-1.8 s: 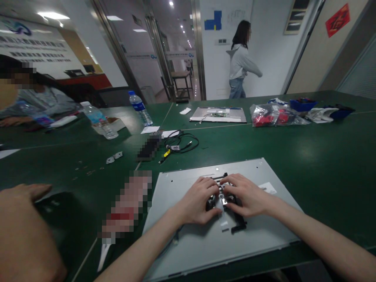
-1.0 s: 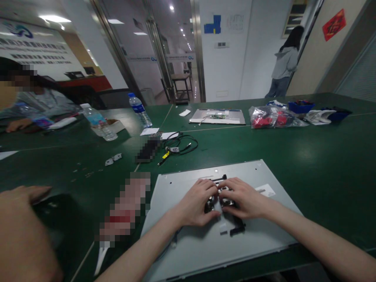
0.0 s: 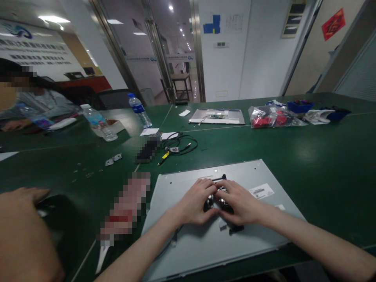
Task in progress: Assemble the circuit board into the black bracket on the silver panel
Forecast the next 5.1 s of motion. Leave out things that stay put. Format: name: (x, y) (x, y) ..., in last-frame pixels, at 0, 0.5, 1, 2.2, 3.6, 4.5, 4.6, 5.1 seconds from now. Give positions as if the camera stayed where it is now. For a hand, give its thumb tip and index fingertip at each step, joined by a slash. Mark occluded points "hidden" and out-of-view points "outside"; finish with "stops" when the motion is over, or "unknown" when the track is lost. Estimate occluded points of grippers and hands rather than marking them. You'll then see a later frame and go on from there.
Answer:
right hand: (223, 213)/(216, 202) (222, 219)/(216, 202) (221, 218)/(216, 205) (222, 211)/(216, 204) (221, 213)/(216, 203) (220, 222)/(216, 203) (221, 215)/(218, 202) (236, 189)/(236, 189)

